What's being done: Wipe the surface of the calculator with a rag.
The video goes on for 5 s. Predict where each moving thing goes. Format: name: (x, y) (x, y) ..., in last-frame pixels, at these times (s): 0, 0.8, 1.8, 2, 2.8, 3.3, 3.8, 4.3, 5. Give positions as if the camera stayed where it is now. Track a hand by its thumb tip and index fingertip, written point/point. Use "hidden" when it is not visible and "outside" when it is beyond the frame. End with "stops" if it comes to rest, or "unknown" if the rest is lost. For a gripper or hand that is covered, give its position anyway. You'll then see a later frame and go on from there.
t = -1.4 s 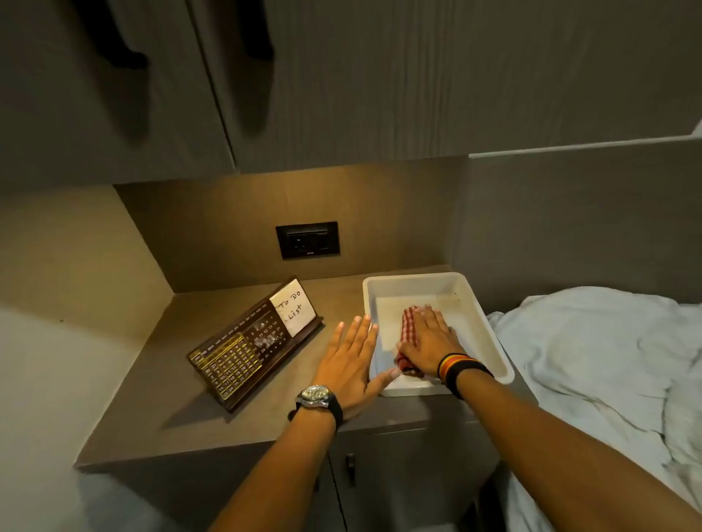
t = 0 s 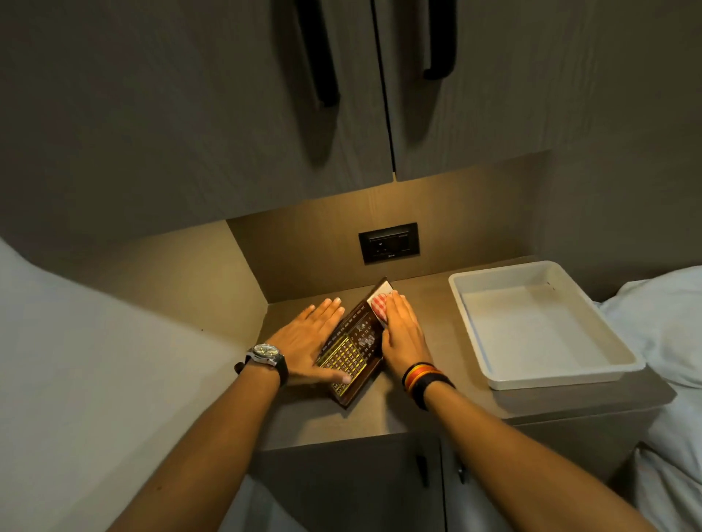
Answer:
red and white checked rag: (382, 308) (359, 324) (392, 324) (389, 339) (374, 336) (366, 309) (357, 316) (382, 324) (380, 352)
brown and gold calculator-like desk calendar with to-do note: (358, 343) (369, 338) (376, 337) (375, 337) (372, 334) (371, 335) (371, 333) (376, 336) (379, 336)
left hand: (349, 378)/(341, 305) (360, 395)/(352, 305) (365, 390)/(354, 303) (365, 391)/(353, 304) (366, 391)/(352, 304) (367, 390)/(355, 302) stops
right hand: (388, 326)/(393, 292) (372, 357)/(367, 315) (396, 357)/(392, 320) (388, 383)/(387, 340) (379, 358)/(385, 325) (373, 329)/(376, 299) (361, 345)/(358, 310) (392, 353)/(386, 317) (390, 387)/(380, 349)

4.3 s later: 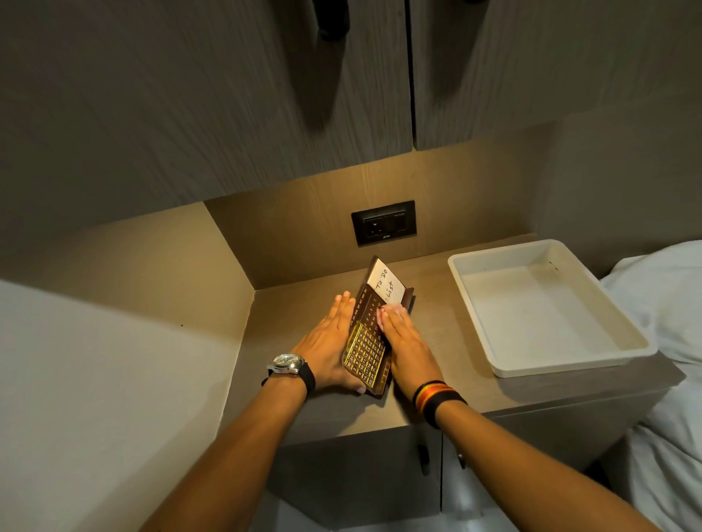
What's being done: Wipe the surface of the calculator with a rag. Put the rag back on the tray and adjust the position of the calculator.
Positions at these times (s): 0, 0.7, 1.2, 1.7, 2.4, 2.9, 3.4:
red and white checked rag: (385, 316) (385, 350) (427, 329) (537, 285) (544, 309) stops
brown and gold calculator-like desk calendar with to-do note: (375, 326) (378, 325) (380, 328) (381, 326) (381, 326) (381, 325) (380, 306)
left hand: (372, 383)/(351, 291) (372, 384)/(352, 290) (372, 384)/(357, 291) (476, 315)/(456, 277) (443, 341)/(405, 315) (384, 359)/(337, 362) (330, 313)/(309, 302)
right hand: (391, 342)/(384, 304) (391, 378)/(380, 339) (448, 336)/(427, 299) (533, 294)/(519, 276) (437, 270)/(437, 251) (397, 266)/(391, 273) (433, 279)/(425, 276)

